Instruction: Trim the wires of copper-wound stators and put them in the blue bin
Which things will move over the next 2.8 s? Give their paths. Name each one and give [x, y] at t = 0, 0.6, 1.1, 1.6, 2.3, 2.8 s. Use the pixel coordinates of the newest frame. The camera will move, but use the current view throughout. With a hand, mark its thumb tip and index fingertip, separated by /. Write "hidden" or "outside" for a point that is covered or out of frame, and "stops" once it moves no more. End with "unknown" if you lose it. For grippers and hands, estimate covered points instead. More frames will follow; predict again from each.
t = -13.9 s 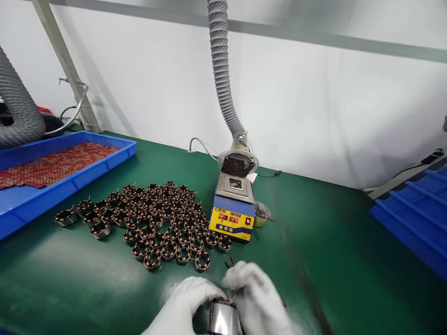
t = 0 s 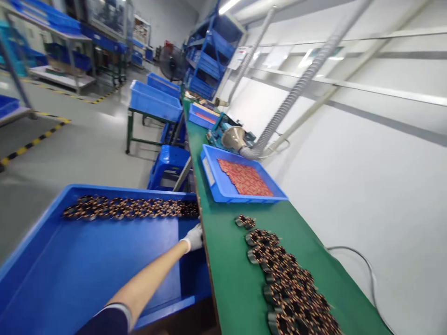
copper-wound stator: [255, 255] [241, 244] outside outside outside outside

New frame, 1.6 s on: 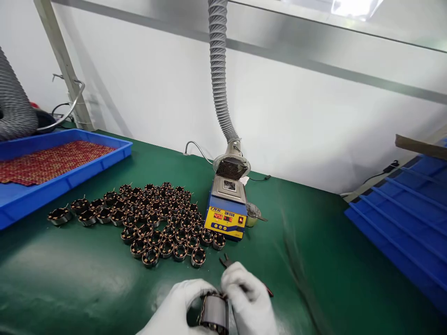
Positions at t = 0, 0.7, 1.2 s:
copper-wound stator: [214, 313] [207, 299] [215, 297]
left hand: [202, 330]/[215, 295] [196, 270]/[202, 282] [201, 276]/[200, 279]
right hand: [238, 275]/[235, 289] [216, 303]/[202, 272] [221, 304]/[207, 270]

